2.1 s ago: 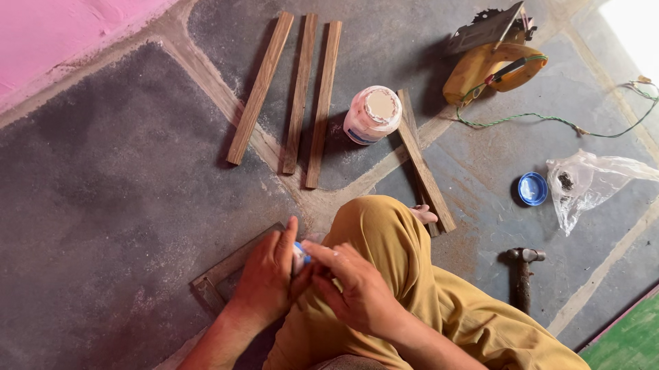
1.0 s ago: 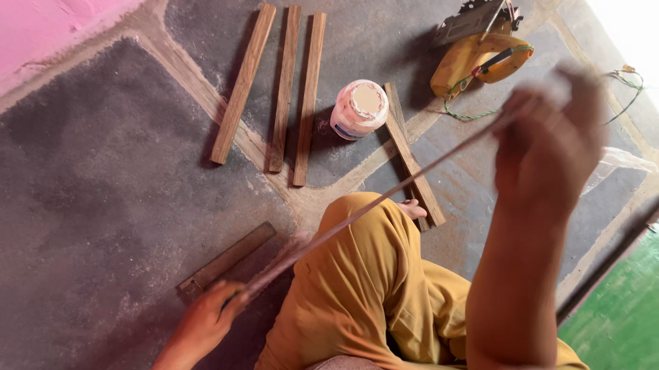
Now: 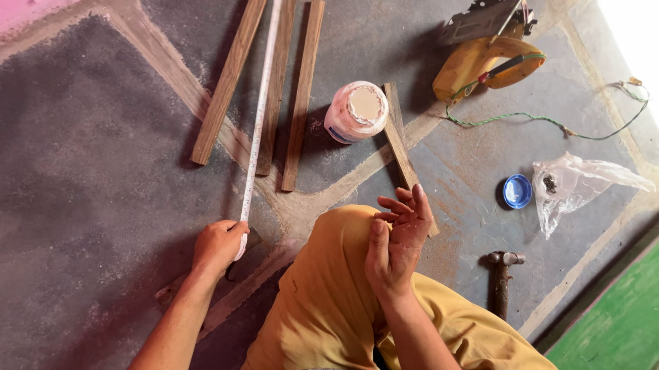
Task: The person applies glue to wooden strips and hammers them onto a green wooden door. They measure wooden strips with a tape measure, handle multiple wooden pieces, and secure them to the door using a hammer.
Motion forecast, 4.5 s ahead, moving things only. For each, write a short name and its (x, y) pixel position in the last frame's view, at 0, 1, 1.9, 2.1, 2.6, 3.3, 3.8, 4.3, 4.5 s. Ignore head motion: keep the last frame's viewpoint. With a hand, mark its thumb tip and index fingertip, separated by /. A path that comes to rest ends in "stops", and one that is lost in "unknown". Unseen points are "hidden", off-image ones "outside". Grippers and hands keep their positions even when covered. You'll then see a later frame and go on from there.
blue tape measure: (238, 245) (240, 240) (209, 204) stops
long wooden strip: (276, 84) (276, 84) (276, 84) (276, 84) (284, 82) (105, 81) (121, 120) hidden hidden
long wooden strip: (303, 96) (303, 96) (303, 96) (303, 96) (299, 82) (126, 85) (141, 138) stops
short wooden strip: (406, 170) (406, 170) (406, 170) (406, 170) (406, 170) (406, 170) (419, 139) (517, 186) (523, 200)
short wooden strip: (401, 146) (401, 146) (401, 146) (401, 146) (401, 146) (401, 146) (421, 138) (501, 183) (500, 198)
left hand: (245, 222)/(246, 231) (247, 225)/(248, 240) (262, 193)/(220, 174) (310, 163)/(263, 120) (293, 145)/(262, 129) (128, 170)/(81, 156) (223, 171)/(194, 158) (510, 134)/(509, 148) (523, 148)/(546, 176)
right hand: (378, 219)/(421, 188) (389, 218)/(421, 185) (393, 218)/(419, 183) (388, 214)/(419, 182) (389, 210)/(418, 180) (446, 178)/(467, 163) (427, 192)/(439, 185) (520, 249)/(517, 234) (524, 265)/(523, 249)

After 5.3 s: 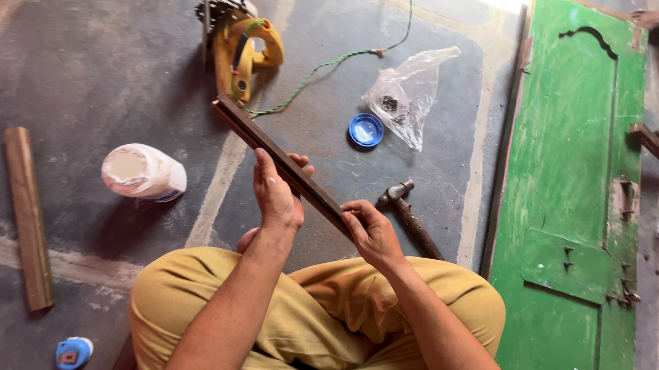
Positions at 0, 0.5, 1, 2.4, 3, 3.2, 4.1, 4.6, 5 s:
short wooden strip: (292, 170) (287, 164) (307, 181) (268, 162) (288, 170) (300, 183) (323, 166) (324, 211) (324, 211)
short wooden strip: (287, 176) (283, 168) (301, 184) (262, 164) (288, 171) (301, 182) (334, 177) stops
left hand: (259, 150)/(281, 151) (257, 150)/(285, 149) (287, 143)/(288, 147) (232, 132)/(238, 129) (236, 151)/(252, 142) (249, 164)/(251, 167) (247, 191)/(232, 164) (299, 174)/(286, 156) (366, 162)/(362, 109)
right hand: (344, 217)/(342, 210) (330, 233)/(332, 211) (348, 230)/(338, 213) (357, 218)/(349, 205) (366, 203)/(360, 193) (369, 194)/(363, 183) (388, 179)/(381, 170) (367, 212)/(366, 193) (382, 172)/(383, 143)

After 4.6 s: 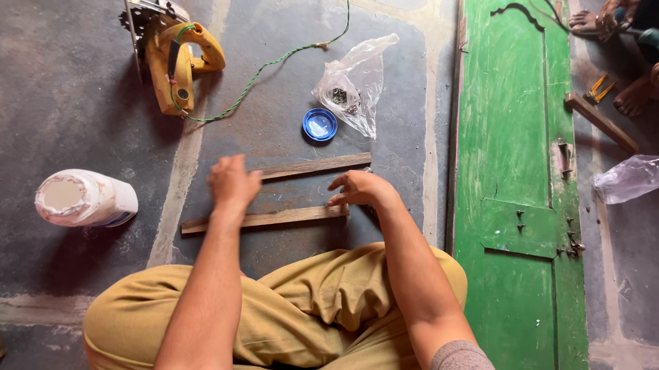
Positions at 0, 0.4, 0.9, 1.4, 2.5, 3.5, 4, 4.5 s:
short wooden strip: (297, 169) (297, 169) (297, 169) (297, 169) (297, 169) (303, 157) (309, 163) (302, 163)
blue jar lid: (319, 124) (330, 109) (330, 104) (325, 111) (321, 116) (282, 124) stops
left hand: (258, 174)/(242, 156) (326, 151)/(314, 98) (325, 131)/(310, 94) (320, 131)/(301, 100) (319, 123)/(293, 104) (244, 188)/(232, 163) (241, 182)/(240, 169) (229, 168)/(221, 153)
right hand: (333, 202)/(331, 183) (343, 160)/(340, 130) (327, 154)/(324, 114) (320, 163)/(303, 131) (340, 139)/(313, 125) (381, 156)/(377, 142) (349, 171)/(363, 149) (317, 169)/(323, 146)

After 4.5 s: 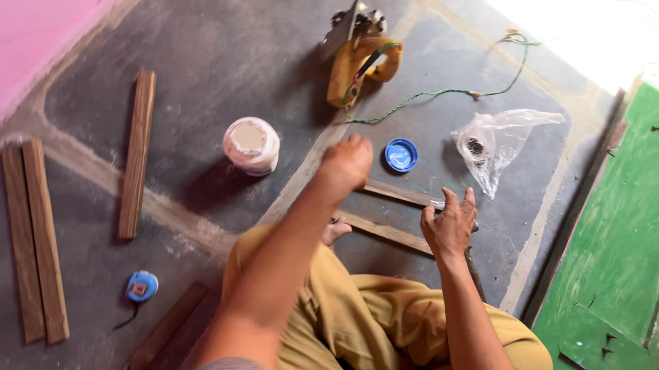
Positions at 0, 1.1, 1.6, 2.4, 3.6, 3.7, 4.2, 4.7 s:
short wooden strip: (406, 195) (406, 195) (406, 195) (406, 195) (406, 195) (423, 190) stops
white glue jar: (251, 146) (279, 132) (316, 149) (293, 153) (248, 145) stops
left hand: (357, 170)/(358, 154) (290, 146)/(260, 116) (309, 147)/(301, 139) (311, 163)/(261, 131) (347, 191)/(351, 164) (352, 187)/(356, 166) stops
right hand: (431, 207)/(446, 190) (306, 186)/(312, 156) (302, 231)/(307, 195) (438, 249)/(335, 205) (434, 221)/(451, 204) (427, 218)/(445, 201) (387, 203)/(398, 188) (404, 208)/(408, 186)

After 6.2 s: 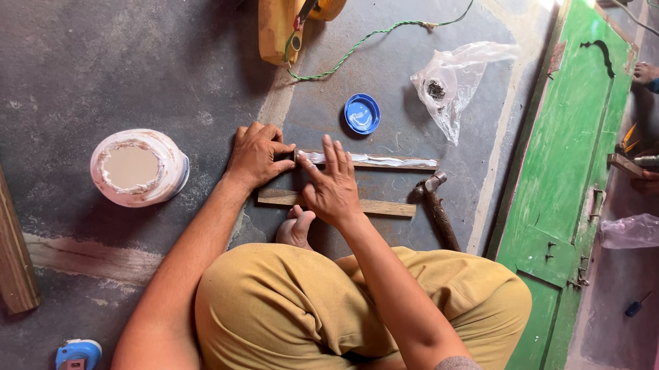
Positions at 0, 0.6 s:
right hand: (314, 185)/(304, 154) (361, 176)/(371, 147)

